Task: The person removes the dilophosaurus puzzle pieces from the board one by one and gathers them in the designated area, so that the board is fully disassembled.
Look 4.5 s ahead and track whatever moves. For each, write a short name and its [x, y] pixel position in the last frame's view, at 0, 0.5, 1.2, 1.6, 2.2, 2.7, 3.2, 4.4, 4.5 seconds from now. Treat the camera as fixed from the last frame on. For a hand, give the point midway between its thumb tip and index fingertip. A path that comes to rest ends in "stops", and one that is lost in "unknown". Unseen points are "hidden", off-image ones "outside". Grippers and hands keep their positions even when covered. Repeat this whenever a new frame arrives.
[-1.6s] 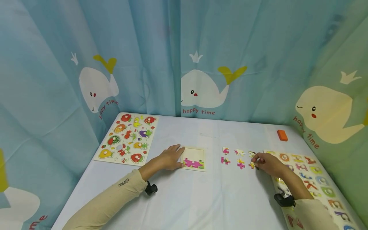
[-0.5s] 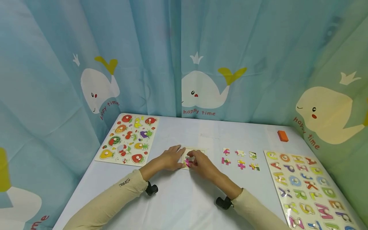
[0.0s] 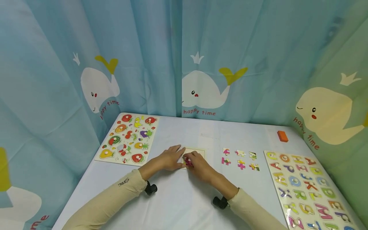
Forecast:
pink and green corner puzzle piece: [187, 163] [188, 162] [187, 161] [199, 155] [227, 171] [227, 172] hidden [227, 172] [227, 172]
right hand: [193, 162] [193, 163] [195, 158] [207, 153] [234, 168] [232, 169] [223, 165] [202, 164] [202, 164]

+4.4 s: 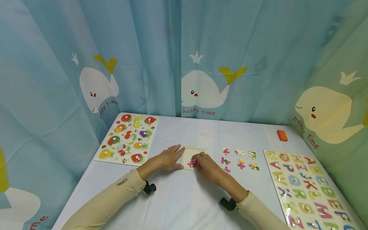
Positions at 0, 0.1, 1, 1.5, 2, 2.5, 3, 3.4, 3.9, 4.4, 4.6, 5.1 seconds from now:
mostly pink edge puzzle piece: [193, 164] [193, 164] [194, 163] [221, 157] [243, 178] stops
right hand: [201, 164] [201, 164] [204, 163] [231, 158] [253, 176] [250, 175] [239, 169] [217, 161] [206, 165] [206, 166] [205, 166] [215, 160]

